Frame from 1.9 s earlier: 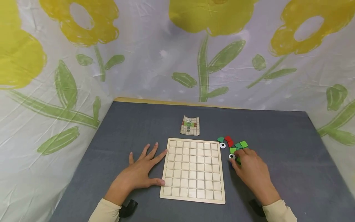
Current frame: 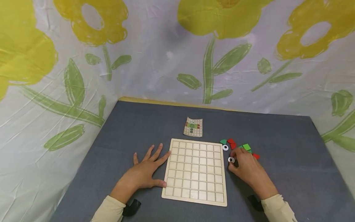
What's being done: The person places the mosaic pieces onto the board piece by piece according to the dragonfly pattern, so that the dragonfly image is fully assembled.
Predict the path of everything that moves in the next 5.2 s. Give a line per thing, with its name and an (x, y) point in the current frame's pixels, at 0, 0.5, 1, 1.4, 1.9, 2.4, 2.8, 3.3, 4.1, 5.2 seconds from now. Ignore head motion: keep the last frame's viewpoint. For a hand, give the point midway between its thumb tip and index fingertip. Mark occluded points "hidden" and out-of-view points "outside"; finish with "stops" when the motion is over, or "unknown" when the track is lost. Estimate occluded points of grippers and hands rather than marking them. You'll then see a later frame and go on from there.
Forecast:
white round eye piece: (231, 160) (222, 155) (203, 149) (193, 149) (189, 150) stops
right hand: (226, 159) (216, 154) (196, 150) (187, 149) (184, 150) (183, 152) (183, 153) (182, 152) (209, 147) (219, 147)

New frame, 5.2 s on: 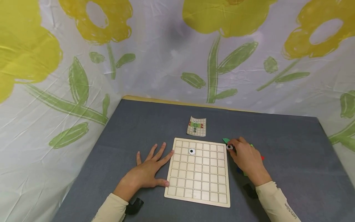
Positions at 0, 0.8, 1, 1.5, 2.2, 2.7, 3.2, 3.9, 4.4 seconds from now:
white round eye piece: (230, 147) (229, 147) (226, 147) (216, 148) (203, 150) (200, 152) stops
right hand: (222, 147) (222, 147) (219, 148) (210, 149) (197, 151) (194, 153) (194, 154) (194, 153) (203, 152)

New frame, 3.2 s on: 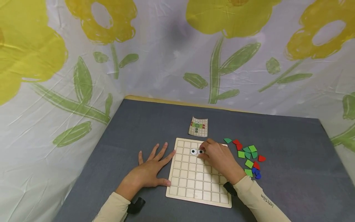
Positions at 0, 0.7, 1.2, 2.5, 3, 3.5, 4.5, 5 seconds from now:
dark green quarter-circle piece: (227, 141) (227, 141) (227, 141) (228, 141) (227, 140) (228, 139) (205, 148) (194, 156)
right hand: (195, 154) (196, 153) (205, 153) (225, 142) (223, 142) (223, 141) (203, 149) (192, 155)

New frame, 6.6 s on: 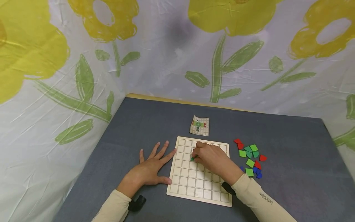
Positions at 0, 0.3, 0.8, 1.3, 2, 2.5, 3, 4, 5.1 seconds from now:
dark green quarter-circle piece: (256, 154) (256, 154) (256, 154) (256, 154) (256, 154) (255, 153) (256, 153) (254, 153) (206, 159)
right hand: (189, 160) (189, 160) (195, 158) (215, 154) (248, 149) (250, 155) (248, 155) (242, 151) (199, 159)

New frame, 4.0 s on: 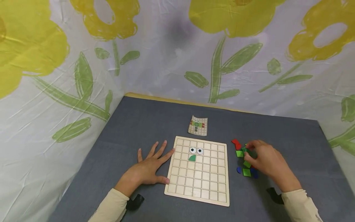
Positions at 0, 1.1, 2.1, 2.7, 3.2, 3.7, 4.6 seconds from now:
dark green quarter-circle piece: (251, 154) (204, 159) (199, 158) stops
right hand: (239, 151) (197, 158) (193, 159) (193, 160) (201, 157) (225, 154) (239, 156)

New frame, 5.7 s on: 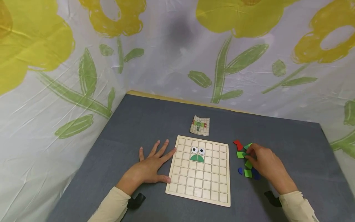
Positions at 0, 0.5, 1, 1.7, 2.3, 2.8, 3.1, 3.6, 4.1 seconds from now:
dark green quarter-circle piece: (245, 154) (229, 152) (210, 156) (195, 163) stops
right hand: (240, 156) (226, 153) (207, 156) (191, 163) stops

